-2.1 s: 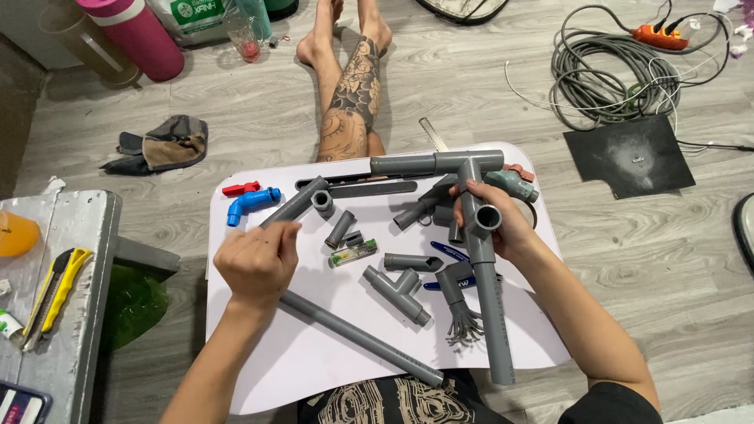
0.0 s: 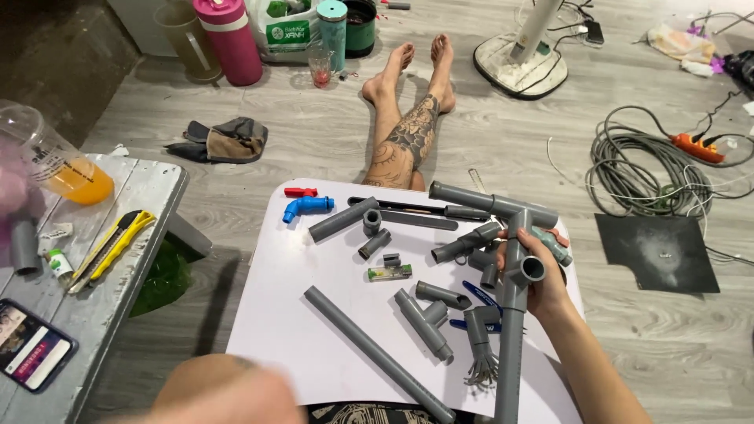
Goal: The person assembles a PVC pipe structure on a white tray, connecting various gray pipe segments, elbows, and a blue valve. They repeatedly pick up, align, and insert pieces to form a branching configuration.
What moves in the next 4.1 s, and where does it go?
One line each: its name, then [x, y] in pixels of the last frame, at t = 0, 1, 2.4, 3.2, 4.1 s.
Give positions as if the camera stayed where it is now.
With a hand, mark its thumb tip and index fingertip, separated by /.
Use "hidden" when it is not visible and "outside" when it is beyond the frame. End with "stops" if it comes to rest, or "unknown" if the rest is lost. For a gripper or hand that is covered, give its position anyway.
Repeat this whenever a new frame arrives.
gray PVC pipe assembly with two tee joints: [516, 266] [484, 323] [468, 311] [425, 248] [471, 277]
right hand: [525, 230]/[501, 235] [477, 285]/[453, 293] [468, 297]/[441, 297] [474, 317]/[458, 287] [476, 303]/[493, 263]

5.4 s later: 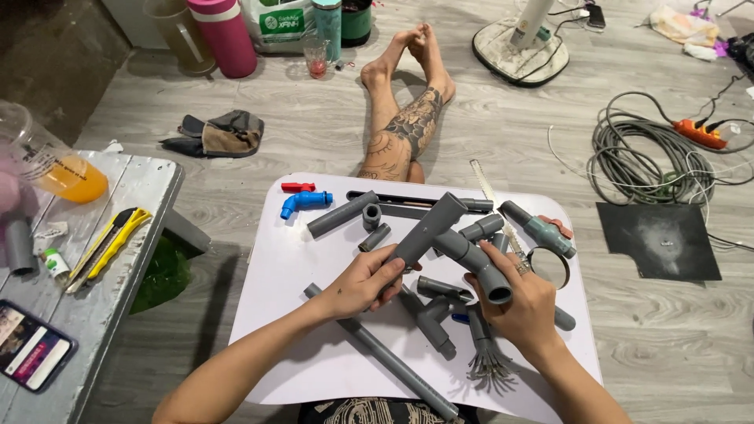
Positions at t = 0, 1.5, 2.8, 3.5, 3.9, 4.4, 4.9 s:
gray PVC pipe assembly with two tee joints: [471, 258] [471, 267] [475, 267] [475, 285] [472, 274] stops
left hand: [398, 256]/[411, 276] [405, 267]/[422, 269] [408, 274]/[423, 281] [419, 294]/[426, 289] [409, 273]/[424, 269] [409, 268]/[426, 257] [411, 264]/[426, 258]
right hand: [472, 273]/[481, 246] [472, 286]/[478, 258] [473, 276]/[488, 254] [473, 304]/[475, 289] [467, 289]/[473, 274] stops

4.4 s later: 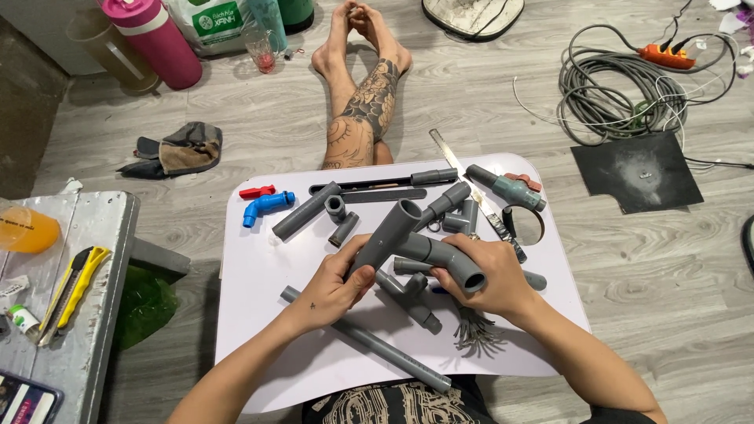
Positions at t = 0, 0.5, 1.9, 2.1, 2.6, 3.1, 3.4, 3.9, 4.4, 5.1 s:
gray PVC pipe assembly with two tee joints: [438, 253] [437, 252] [433, 249] [433, 249] [435, 251] [461, 225] [461, 217] [473, 205] [475, 210] [470, 232]
left hand: [373, 260]/[391, 245] [373, 257]/[390, 246] [369, 253]/[384, 270] [370, 253]/[387, 264] [371, 260]/[387, 266] [374, 263]/[368, 216] [374, 262]/[371, 218] [353, 247]/[362, 222] [357, 250]/[363, 229] [380, 264]/[377, 232]
right hand: [436, 267]/[442, 249] [434, 266]/[441, 247] [431, 270]/[446, 246] [429, 264]/[444, 243] [433, 266]/[433, 236] [459, 242]/[462, 210] [457, 231]/[465, 199] [473, 215]/[476, 189] [477, 214]/[477, 203] [466, 236]/[486, 214]

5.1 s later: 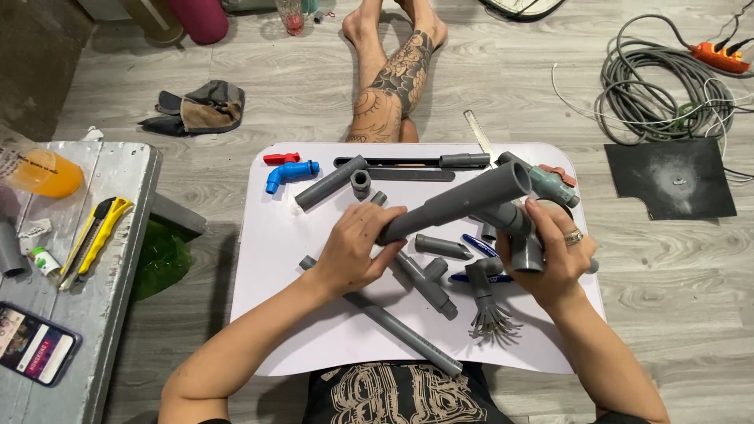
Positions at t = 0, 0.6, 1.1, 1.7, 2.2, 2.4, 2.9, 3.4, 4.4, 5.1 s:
gray PVC pipe assembly with two tee joints: [507, 218] [472, 241] [473, 243] [472, 238] [454, 254] [451, 256] [452, 255] [445, 259] [445, 246] [448, 246]
left hand: [408, 241]/[408, 208] [408, 260]/[421, 234] [419, 258]/[427, 269] [390, 254]/[406, 218] [423, 271]/[438, 261] [426, 270]/[440, 261] [425, 265]/[439, 254] [409, 260]/[421, 244] [422, 268]/[415, 241] [421, 271]/[422, 238]
right hand: [501, 222]/[525, 200] [474, 247]/[475, 221] [470, 245]/[467, 220] [473, 241]/[470, 213] [453, 264]/[447, 238] [451, 264]/[441, 240] [455, 254]/[442, 235] [452, 256]/[436, 239] [448, 287]/[455, 229] [463, 248]/[472, 220]

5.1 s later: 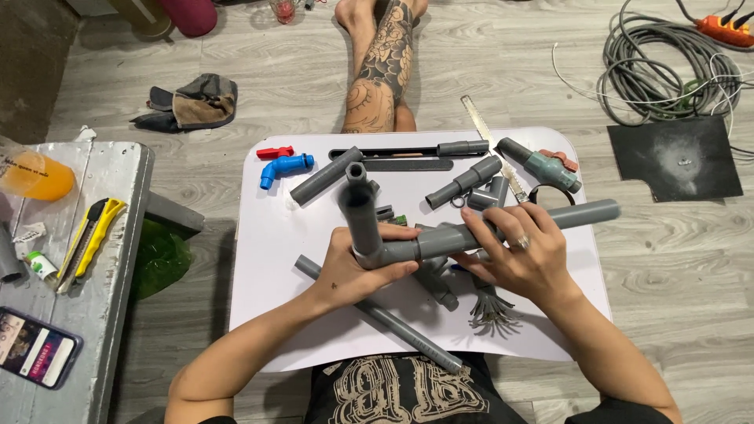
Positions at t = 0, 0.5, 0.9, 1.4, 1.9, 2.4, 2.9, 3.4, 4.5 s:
gray PVC pipe assembly with two tee joints: [442, 241] [444, 252] [441, 254] [439, 257] [439, 256] [441, 257] [439, 256] [432, 243] [437, 237]
left hand: [415, 268]/[415, 235] [422, 275]/[421, 239] [423, 271]/[411, 235] [421, 271]/[411, 239] [426, 273]/[418, 236] [428, 274]/[420, 238] [422, 273]/[415, 235] [412, 260]/[399, 227] [401, 236]/[403, 222]
right hand: [458, 243]/[465, 214] [475, 240]/[476, 230] [461, 250]/[443, 225] [458, 255]/[441, 233] [459, 256]/[443, 233] [460, 259]/[447, 235] [457, 256]/[442, 232] [458, 248]/[463, 213] [457, 244]/[464, 216]

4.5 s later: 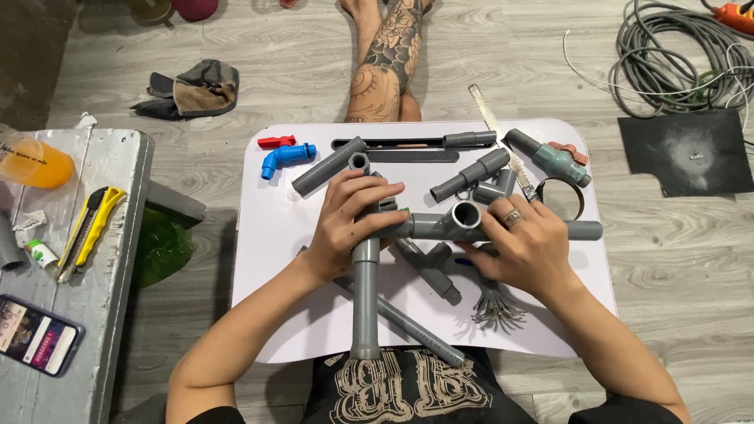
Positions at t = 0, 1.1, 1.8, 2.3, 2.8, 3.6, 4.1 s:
gray PVC pipe assembly with two tee joints: [445, 226] [473, 194] [458, 208] [450, 210] [450, 196] [469, 224] [481, 201]
left hand: [408, 224]/[410, 210] [376, 216]/[393, 169] [383, 216]/[399, 186] [380, 204]/[388, 213] [369, 199]/[379, 214] [403, 240]/[410, 227] [374, 206]/[365, 163]
right hand: [465, 234]/[474, 205] [496, 210]/[499, 189] [479, 218]/[485, 195] [478, 222]/[473, 197] [494, 207]/[499, 175] [471, 236]/[486, 198] [482, 216]/[493, 183]

